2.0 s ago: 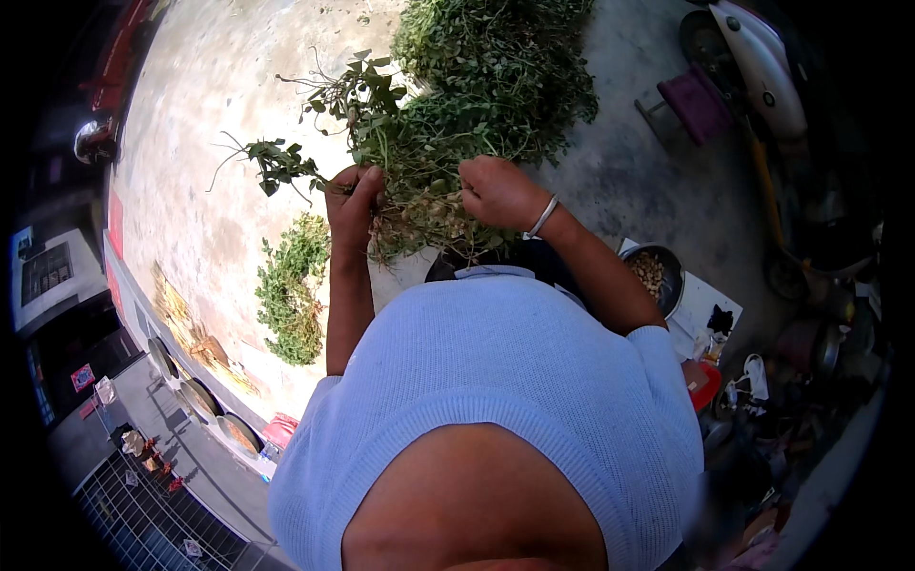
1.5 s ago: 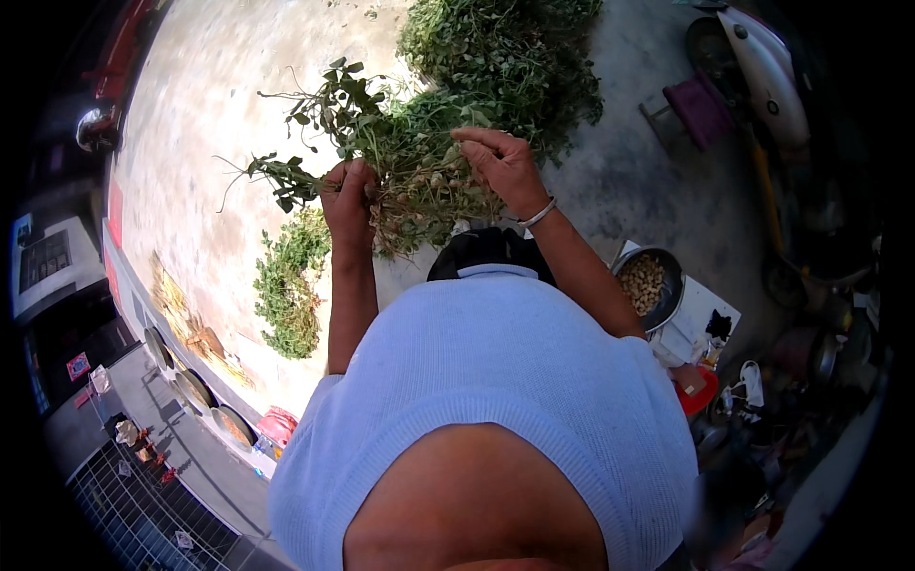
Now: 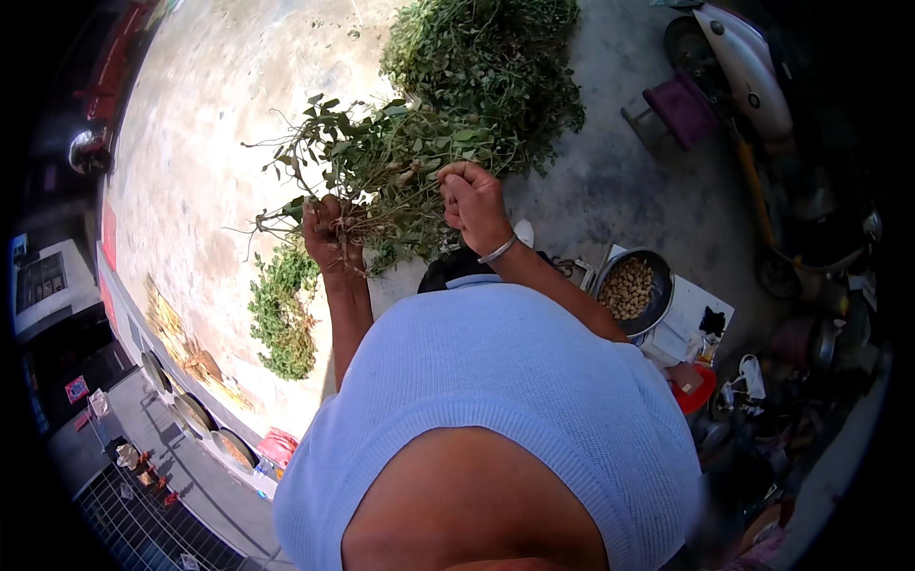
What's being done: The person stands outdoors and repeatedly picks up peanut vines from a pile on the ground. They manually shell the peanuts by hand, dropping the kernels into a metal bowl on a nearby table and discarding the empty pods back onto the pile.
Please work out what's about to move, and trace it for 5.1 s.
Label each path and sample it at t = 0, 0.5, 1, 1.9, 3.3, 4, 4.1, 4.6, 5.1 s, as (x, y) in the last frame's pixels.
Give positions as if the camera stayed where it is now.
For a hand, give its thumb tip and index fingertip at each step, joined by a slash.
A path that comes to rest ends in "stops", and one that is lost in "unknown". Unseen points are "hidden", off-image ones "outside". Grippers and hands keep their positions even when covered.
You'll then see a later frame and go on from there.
leafy green peanut vine bunch: (379, 171) (355, 184) (358, 190) (386, 177) (330, 166) (340, 177) (346, 172) (363, 173) (347, 170)
left hand: (305, 206)/(320, 223) (240, 226)/(257, 243) (245, 229)/(264, 247) (275, 204)/(277, 214) (220, 229)/(234, 253) (232, 233)/(242, 248) (240, 226)/(244, 239) (258, 203)/(263, 220) (247, 205)/(251, 217)
right hand: (447, 178)/(439, 176) (474, 156)/(466, 136) (448, 175)/(444, 169) (558, 131)/(546, 136) (468, 168)/(448, 142) (484, 138)/(470, 130) (508, 108)/(495, 100) (506, 92)/(500, 98) (533, 117)/(525, 123)

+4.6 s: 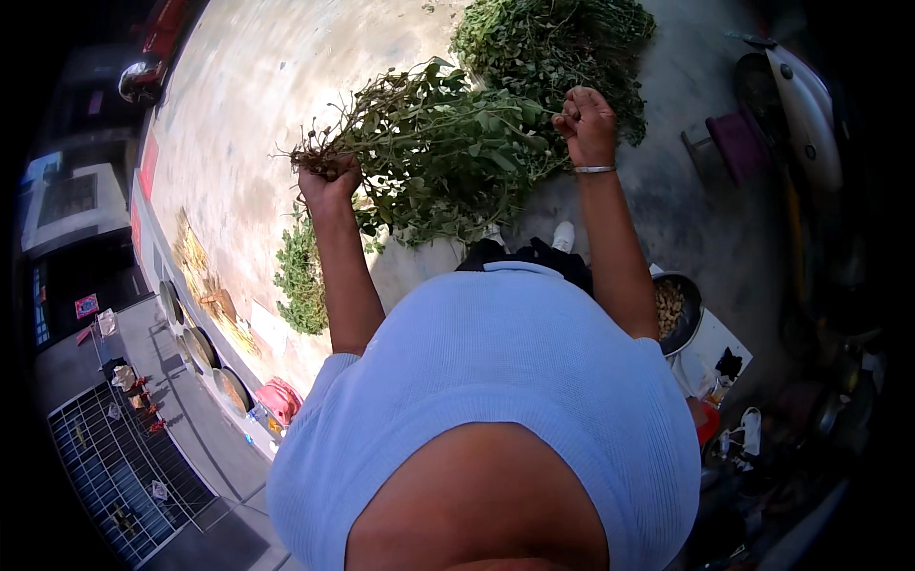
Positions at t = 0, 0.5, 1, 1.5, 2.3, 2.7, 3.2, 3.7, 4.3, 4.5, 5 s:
leafy green peanut vine bunch: (417, 143) (402, 137) (327, 165) (300, 272) (364, 282) stops
peanut vine bunch with many pods and thick root: hidden hidden (475, 143) (475, 143) (475, 143) (496, 146) (426, 119) (339, 106) (345, 115) (350, 114) (370, 119)
left hand: (309, 150)/(311, 168) (297, 150)/(299, 163) (234, 184)/(250, 178) (223, 280)/(232, 284) (492, 201)/(495, 196) (503, 201)/(504, 196) (408, 134)/(412, 124) (354, 144)/(355, 129) (354, 138)/(372, 118) (361, 134)/(382, 117) (371, 136)/(392, 123)
right hand: (578, 87)/(571, 92) (599, 118)/(591, 122) (675, 304)/(668, 309) (645, 300)/(643, 300) (579, 261)/(577, 260) (590, 276)/(590, 275) (558, 208)/(556, 205) (387, 141)/(384, 135) (399, 131)/(392, 127) (407, 122)/(399, 122) (428, 108)/(425, 114)

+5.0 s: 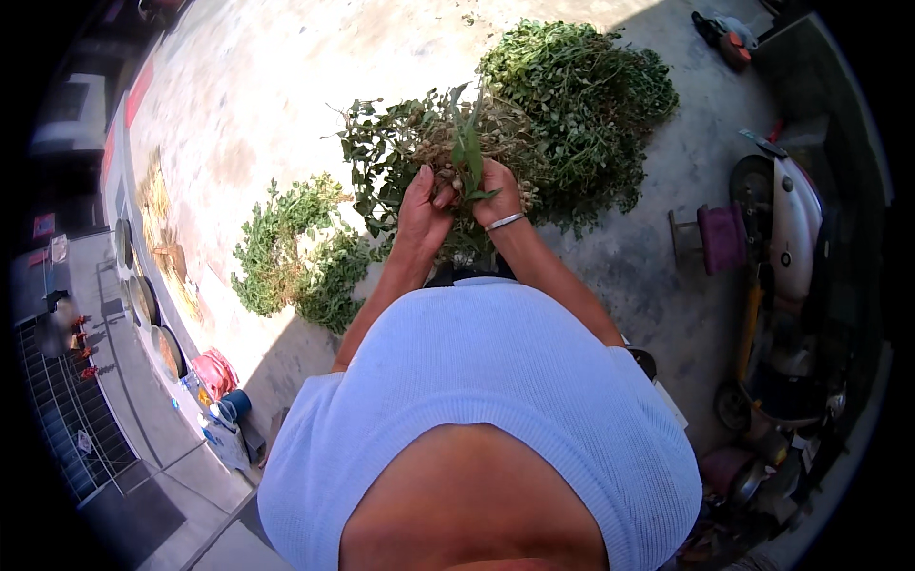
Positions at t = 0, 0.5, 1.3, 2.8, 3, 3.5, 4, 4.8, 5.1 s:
peanut vine bunch with many pods and thick root: (429, 154) (445, 157) (440, 167) (468, 161) (464, 159) (441, 162) (445, 150) (423, 164) (436, 162)
left hand: (420, 168)/(445, 162) (420, 166)/(447, 154) (423, 178)/(443, 167) (424, 206)/(431, 200) (416, 202)/(420, 194) (373, 193)/(386, 195) (375, 188)/(395, 191) (367, 198)/(388, 199) (384, 206)/(405, 207)
right hand: (481, 154)/(476, 160) (497, 180)/(490, 187) (493, 179)/(493, 173) (460, 187)/(466, 175) (461, 191)/(470, 182) (552, 168)/(547, 179) (446, 205)/(460, 213) (484, 179)/(476, 174) (437, 218)/(426, 208)

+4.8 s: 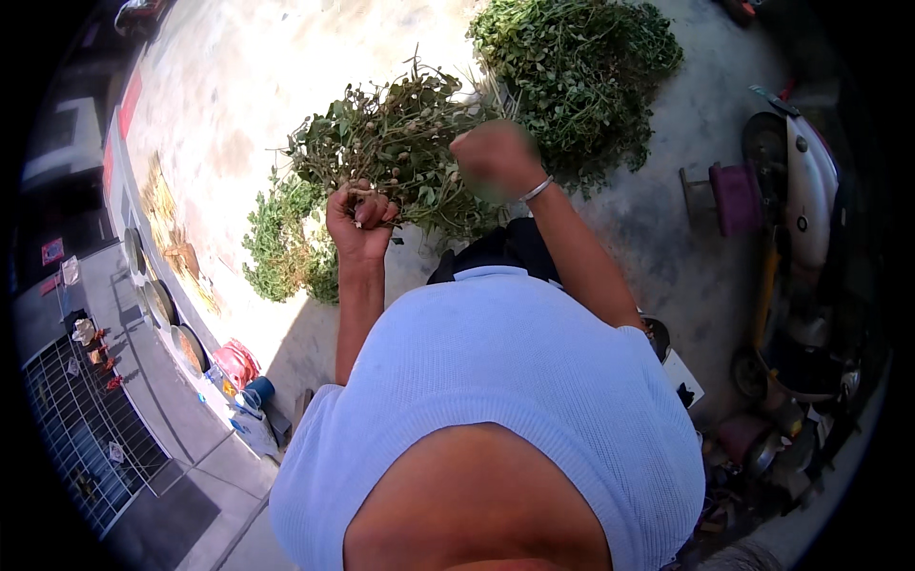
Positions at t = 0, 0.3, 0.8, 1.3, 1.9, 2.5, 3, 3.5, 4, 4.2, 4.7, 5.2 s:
peanut vine bunch with many pods and thick root: (389, 146) (400, 141) (395, 145) (405, 147) (409, 145) (413, 133) (452, 137) (458, 140) (448, 133) (452, 129) (459, 131) (461, 129)
left hand: (341, 187)/(362, 185) (357, 193)/(379, 191) (347, 198)/(369, 196) (336, 205)/(360, 204) (359, 184)/(376, 185) (302, 165)/(314, 172) (316, 122)/(324, 132) (321, 125)/(330, 134) (320, 137)/(336, 144) (319, 144)/(335, 153) (322, 155)/(339, 166) (330, 169)/(349, 176)
right hand: (464, 151)/(455, 146) (421, 196)/(409, 186) (491, 153)/(497, 157) (483, 168)/(476, 160) (497, 154)/(499, 156) (641, 307)/(637, 309) (643, 350)/(640, 350) (634, 366)/(631, 365) (631, 351)/(629, 351) (635, 343)/(631, 342) (607, 244)/(603, 227) (501, 177)/(499, 181)

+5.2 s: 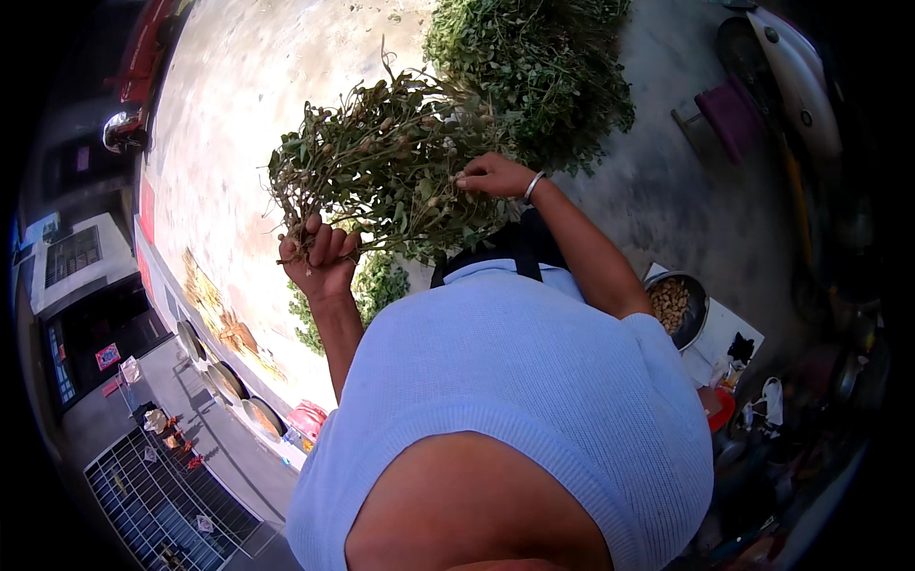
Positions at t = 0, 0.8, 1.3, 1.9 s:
peanut vine bunch with many pods and thick root: (383, 160) (374, 169) stops

